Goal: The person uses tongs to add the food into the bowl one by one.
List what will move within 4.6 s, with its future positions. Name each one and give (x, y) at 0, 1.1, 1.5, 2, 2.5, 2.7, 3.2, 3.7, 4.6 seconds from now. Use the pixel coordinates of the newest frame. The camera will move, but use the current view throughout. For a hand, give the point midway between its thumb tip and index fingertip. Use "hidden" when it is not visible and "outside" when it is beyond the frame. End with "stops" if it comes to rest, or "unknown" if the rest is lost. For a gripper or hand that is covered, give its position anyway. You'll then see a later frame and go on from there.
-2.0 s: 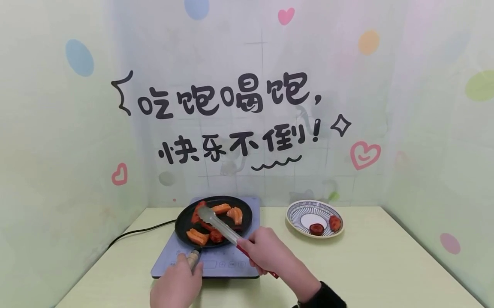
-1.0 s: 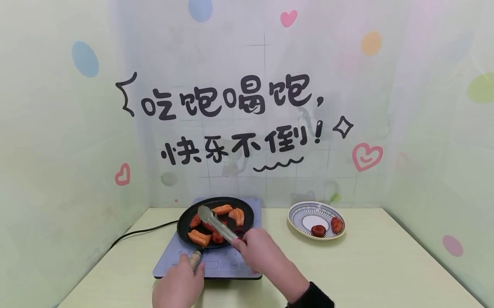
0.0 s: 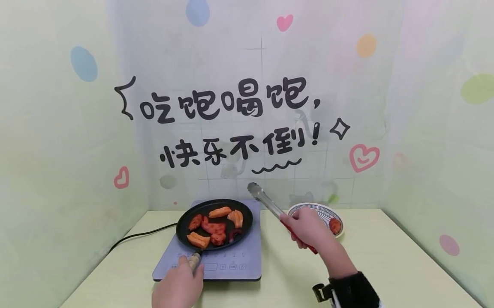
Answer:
metal tongs with red handles: (279, 212) (341, 219) (357, 225) (363, 233) (357, 232) (353, 231) (349, 231) (349, 231) (336, 211)
small red chicken wing: (335, 226) (335, 226) (335, 226) (335, 226) (329, 225) (328, 225) (330, 224) (328, 223) (311, 190)
right hand: (277, 227) (339, 231) (359, 235) (365, 241) (356, 240) (354, 239) (351, 241) (351, 242) (335, 227)

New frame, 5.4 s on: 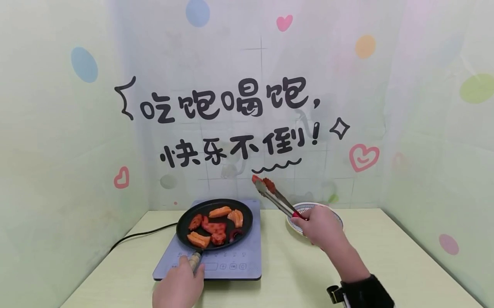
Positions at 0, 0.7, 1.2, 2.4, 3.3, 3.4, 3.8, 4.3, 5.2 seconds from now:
metal tongs with red handles: (288, 208) (268, 215) (242, 216) (244, 211) (332, 195) (339, 197) (354, 215) (355, 221) (354, 210)
small red chicken wing: (265, 183) (243, 190) (212, 202) (212, 206) stops
round dark red food piece: (317, 231) (317, 231) (317, 231) (317, 231) (317, 231) (317, 231) (317, 231) (317, 229) (316, 213)
right hand: (287, 227) (268, 232) (250, 227) (252, 221) (343, 191) (349, 196) (366, 216) (366, 225) (367, 214)

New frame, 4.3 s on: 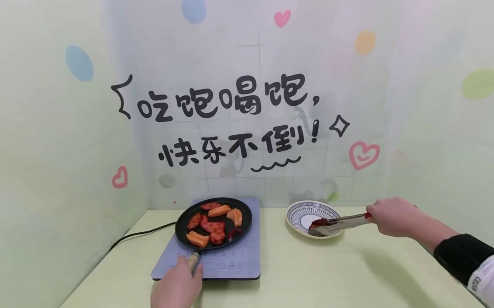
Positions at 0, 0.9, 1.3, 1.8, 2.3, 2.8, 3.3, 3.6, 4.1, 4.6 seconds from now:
metal tongs with red handles: (354, 220) (353, 209) (344, 203) (324, 198) (295, 199) (272, 208) (267, 213) (263, 214) (263, 212) (268, 210)
round dark red food piece: (316, 228) (315, 213) (305, 207) (284, 202) (256, 204) (233, 215) (230, 220) stops
right hand: (366, 224) (367, 214) (352, 205) (331, 196) (305, 198) (280, 206) (275, 216) (272, 217) (272, 215) (276, 215)

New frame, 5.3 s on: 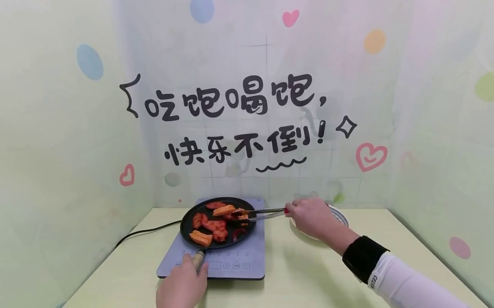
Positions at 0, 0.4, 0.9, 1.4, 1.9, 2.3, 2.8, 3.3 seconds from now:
metal tongs with red handles: (272, 212) (270, 211) (264, 211) (270, 213) (282, 223) (296, 227) (321, 230) (333, 235)
right hand: (281, 215) (278, 210) (270, 208) (273, 209) (290, 226) (305, 238) (328, 245) (341, 252)

